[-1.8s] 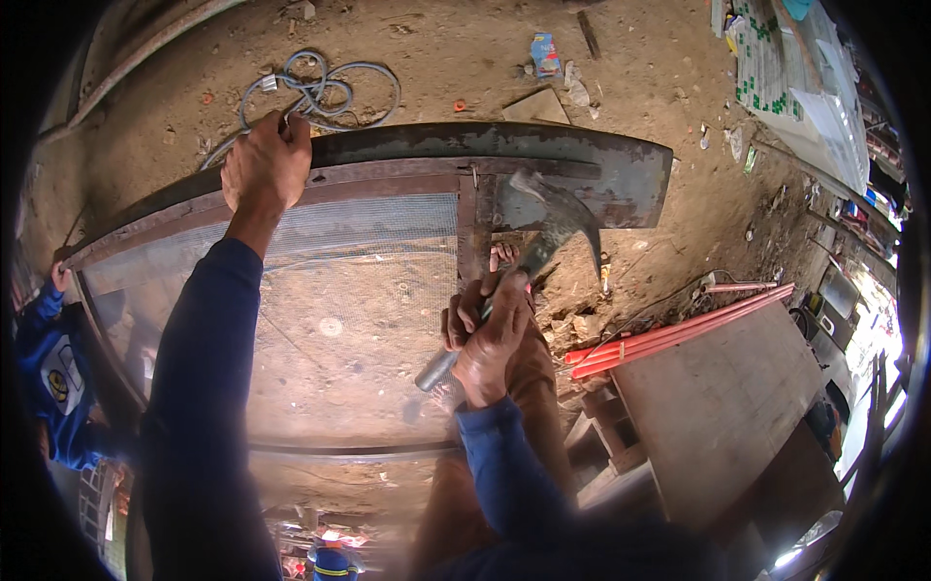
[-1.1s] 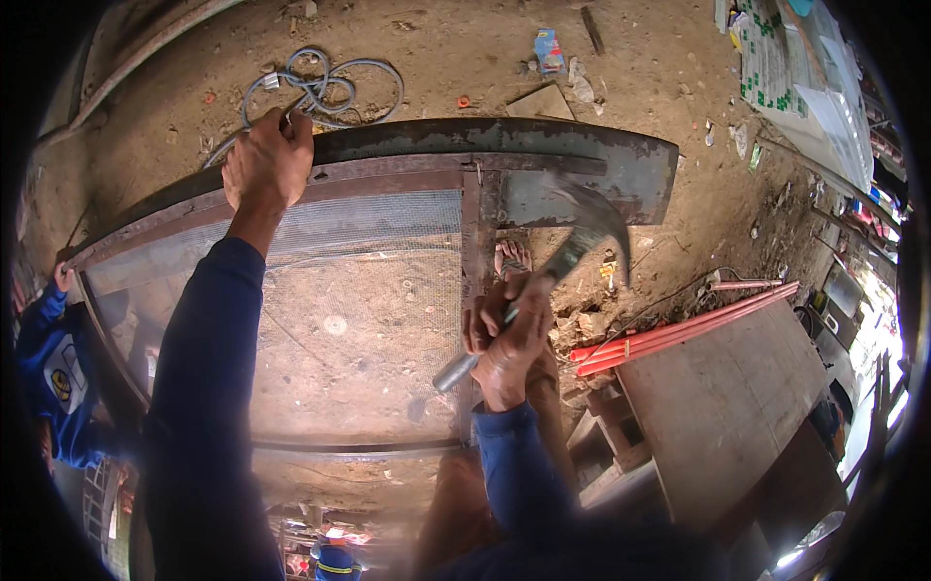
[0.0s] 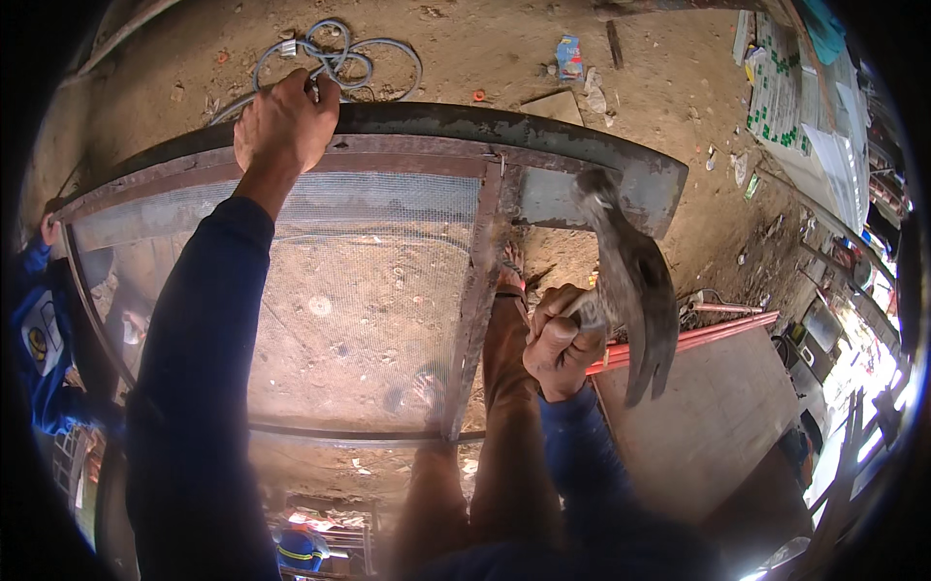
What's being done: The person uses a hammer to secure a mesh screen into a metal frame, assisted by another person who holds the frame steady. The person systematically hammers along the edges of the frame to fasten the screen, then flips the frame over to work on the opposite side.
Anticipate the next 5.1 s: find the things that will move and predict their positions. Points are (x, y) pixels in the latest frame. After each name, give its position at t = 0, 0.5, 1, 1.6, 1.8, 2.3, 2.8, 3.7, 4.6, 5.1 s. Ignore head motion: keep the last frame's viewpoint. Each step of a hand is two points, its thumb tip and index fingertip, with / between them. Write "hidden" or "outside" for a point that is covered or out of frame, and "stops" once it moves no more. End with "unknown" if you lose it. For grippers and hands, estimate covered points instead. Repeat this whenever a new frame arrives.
steel claw hammer: (608, 298) (562, 265) (524, 238) (525, 231) (536, 218) (463, 100) (470, 97) (384, 227) (413, 239) (394, 222)
metal frame with mesh screen: (284, 290) (285, 293) (280, 296) (272, 300) (263, 297) (247, 299) (242, 297) (213, 292) stops
left hand: (324, 83)/(306, 100) (325, 80)/(306, 98) (328, 81)/(307, 95) (333, 77)/(309, 93) (330, 82)/(309, 90) (330, 80)/(311, 90) (305, 98)/(299, 92) (305, 90)/(289, 112) (306, 88)/(291, 109) (303, 87)/(295, 98)
right hand: (549, 306)/(542, 293) (523, 261)/(535, 249) (526, 265)/(537, 247) (516, 245)/(543, 243) (514, 245)/(539, 241) (421, 144)/(479, 116) (427, 140)/(484, 114) (396, 238)/(367, 265) (386, 250)/(373, 270) (373, 259)/(388, 243)

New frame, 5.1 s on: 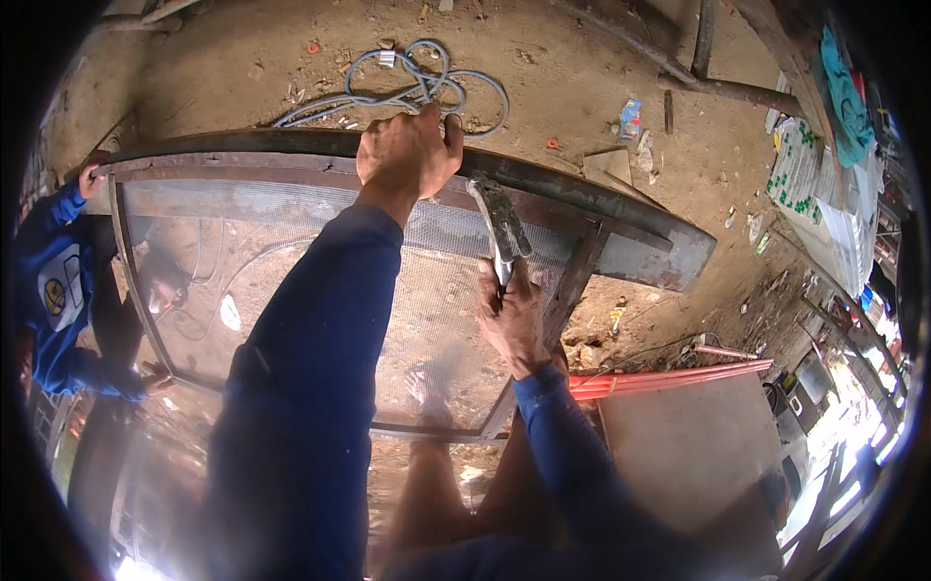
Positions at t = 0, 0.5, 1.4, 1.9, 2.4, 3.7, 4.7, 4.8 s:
steel claw hammer: (503, 259) (501, 273) (506, 154) (541, 241) (525, 232) (520, 152) (480, 227) (439, 259)
metal frame with mesh screen: (323, 298) (323, 297) (324, 295) (305, 287) (290, 284) (300, 282) (276, 287) (275, 282)
left hand: (449, 124)/(429, 128) (451, 124)/(429, 126) (450, 123)/(427, 123) (445, 128)/(434, 127) (453, 130)/(443, 128) (453, 124)/(435, 127) (289, 115)/(286, 130) (289, 114)/(286, 129)
right hand: (482, 286)/(494, 275) (481, 288)/(500, 286) (461, 191)/(510, 175) (517, 265)/(539, 254) (521, 263)/(536, 260) (468, 182)/(518, 167) (432, 246)/(451, 242) (416, 265)/(418, 264)

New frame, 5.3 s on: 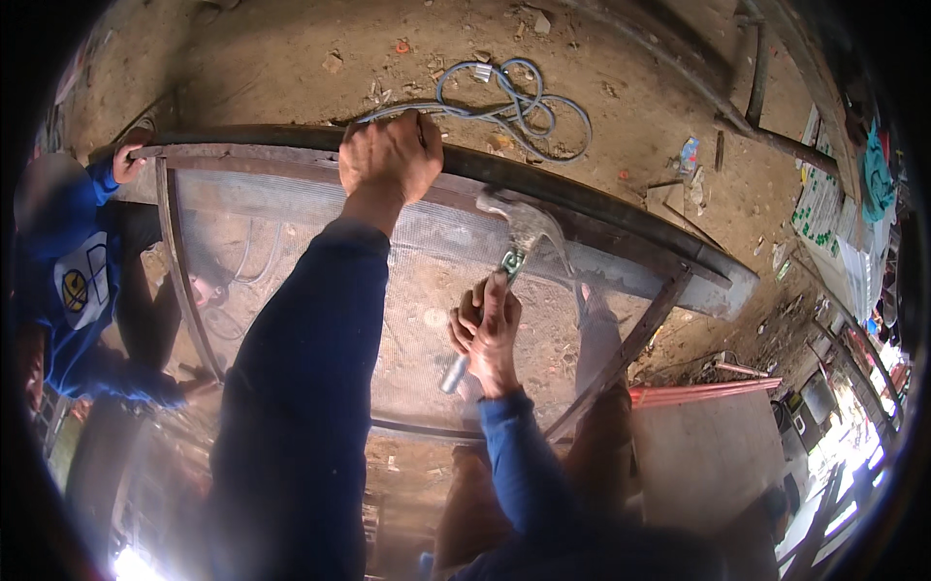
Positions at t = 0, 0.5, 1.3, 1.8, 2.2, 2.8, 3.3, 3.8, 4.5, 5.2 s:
steel claw hammer: (508, 270) (524, 278) (548, 270) (512, 252) (551, 230) (512, 152) (528, 160) (329, 156) (267, 144) (402, 156)
metal frame with mesh screen: (390, 298) (394, 300) (377, 304) (386, 301) (393, 300) (358, 319) (337, 290) (296, 285) (283, 279) (290, 285)
left hand: (427, 123)/(411, 137) (426, 122)/(410, 136) (429, 122)/(415, 130) (424, 121)/(411, 126) (422, 117)/(409, 126) (424, 157)/(423, 143) (303, 101)/(303, 103) (309, 108)/(307, 117) (313, 111)/(311, 123) (305, 104)/(304, 118)
right hand: (522, 288)/(491, 304) (500, 293)/(483, 308) (513, 289)/(531, 285) (504, 278)/(529, 270) (516, 257)/(542, 247) (467, 186)/(526, 150) (477, 184)/(532, 169) (316, 191)/(366, 183) (262, 183)/(310, 175) (401, 207)/(442, 200)

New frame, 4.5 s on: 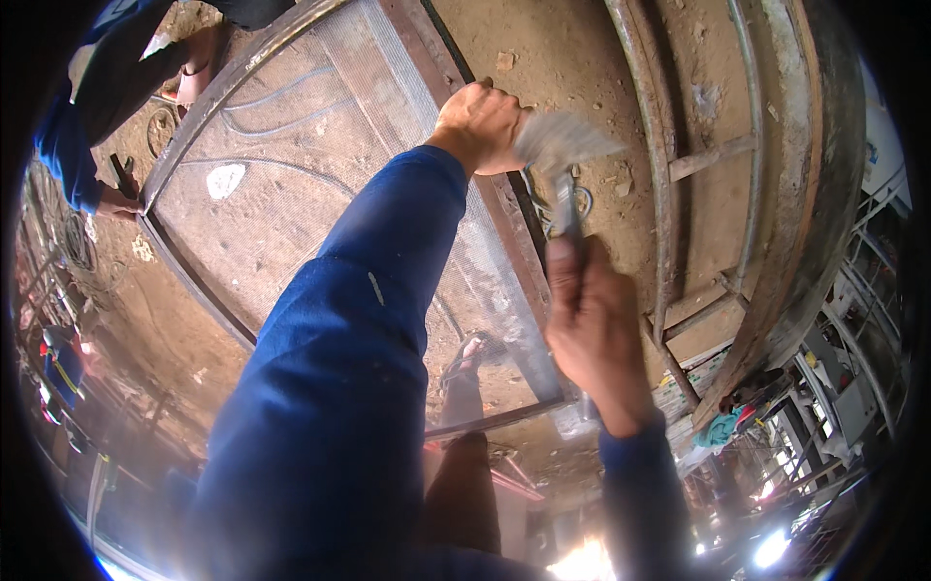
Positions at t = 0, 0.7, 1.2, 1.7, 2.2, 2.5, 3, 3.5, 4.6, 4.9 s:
steel claw hammer: (567, 218) (577, 286) (555, 294) (522, 307) (532, 310) (525, 272) (523, 261) (580, 302) (542, 284) (536, 285)
metal frame with mesh screen: (342, 211) (345, 222) (349, 226) (352, 224) (362, 229) (370, 238) (356, 242) (353, 247) (355, 246) (362, 256)
left hand: (523, 142)/(503, 137) (525, 129)/(503, 127) (526, 127)/(503, 125) (525, 128)/(501, 125) (527, 127)/(502, 123) (534, 125)/(505, 122) (529, 123)/(507, 118) (533, 126)/(508, 116) (535, 121)/(515, 108) (549, 135)/(532, 110)
right hand: (553, 250)/(565, 272) (561, 318)/(565, 321) (537, 324)/(553, 313) (528, 335)/(546, 314) (528, 335)/(551, 319) (525, 295)/(546, 286) (516, 283)/(537, 277) (544, 319)/(551, 308) (522, 302)/(536, 310) (520, 303)/(536, 306)

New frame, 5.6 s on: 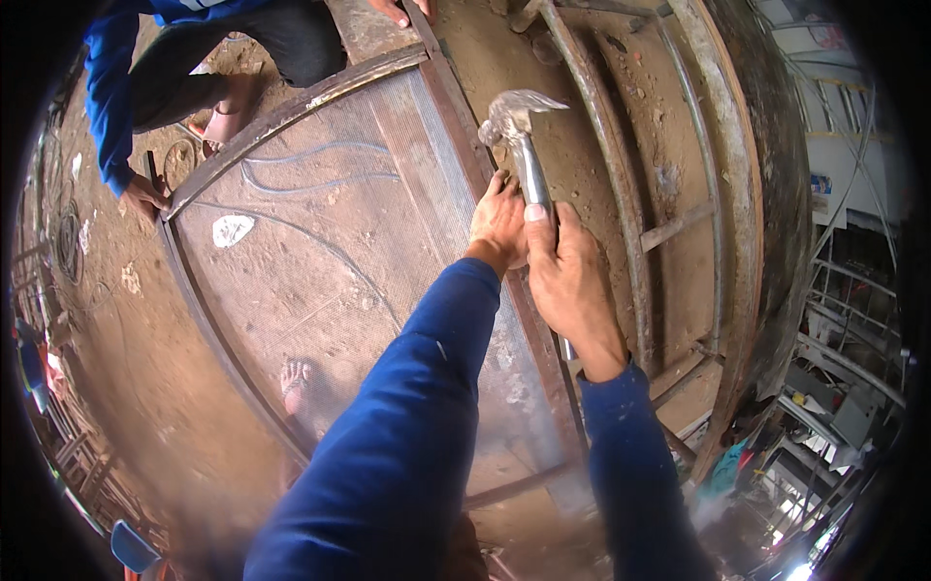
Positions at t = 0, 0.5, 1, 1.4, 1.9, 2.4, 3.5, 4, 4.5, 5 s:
steel claw hammer: (534, 182) (503, 155) (515, 128) (520, 163) (600, 213) (617, 408) (529, 177) (549, 165) (539, 186) (540, 179)
metal frame with mesh screen: (356, 269) (345, 256) (343, 262) (342, 260) (349, 278) (385, 327) (359, 270) stops
left hand: (536, 223)/(530, 207) (542, 207)/(545, 188) (545, 229)/(533, 221) (544, 224)/(530, 214) (540, 223)/(527, 212) (538, 209)/(527, 198) (568, 269)/(556, 229) (562, 269)/(550, 242) (562, 264)/(549, 239) (561, 270)/(548, 249)
right hand: (531, 209)/(538, 221) (505, 164)/(531, 188) (510, 132)/(546, 161) (523, 180)/(549, 204) (587, 253)/(574, 277) (597, 436)/(581, 448) (531, 200)/(549, 217) (553, 193)/(567, 201) (548, 208)/(560, 197) (543, 194)/(560, 205)

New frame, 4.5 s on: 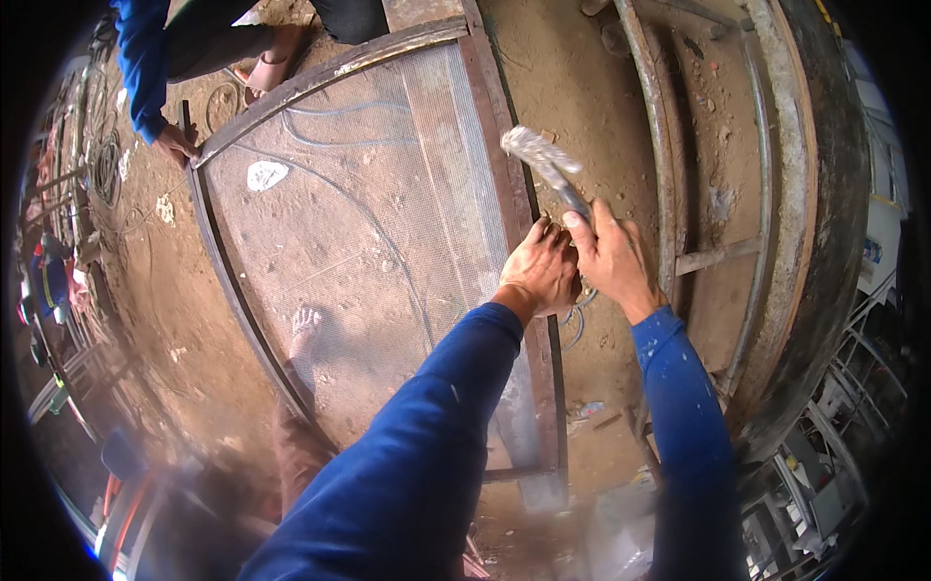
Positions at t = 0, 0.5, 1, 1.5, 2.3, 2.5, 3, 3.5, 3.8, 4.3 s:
steel claw hammer: (567, 192) (570, 184) (534, 71) outside (510, 18) outside outside outside (550, 74) (575, 480)
metal frame with mesh screen: (375, 240) (377, 237) (370, 234) (366, 232) (373, 228) (372, 227) (374, 227) (379, 224) (385, 230) (416, 304)
left hand: (579, 275)/(574, 245) (577, 282)/(571, 255) (578, 279)/(571, 257) (580, 279)/(568, 258) (582, 276)/(570, 257) (582, 275)/(570, 256) (583, 274)/(571, 252) (583, 273)/(573, 255) (583, 267)/(570, 245) (582, 255)/(574, 228)
right hand: (571, 219)/(589, 207) (568, 203)/(588, 216) (529, 101)/(550, 111) outside/(533, 31) (508, 7)/(538, 62) outside/(545, 19) (535, 21)/(554, 47) (542, 33)/(553, 47) (545, 82)/(558, 111) (550, 484)/(560, 487)

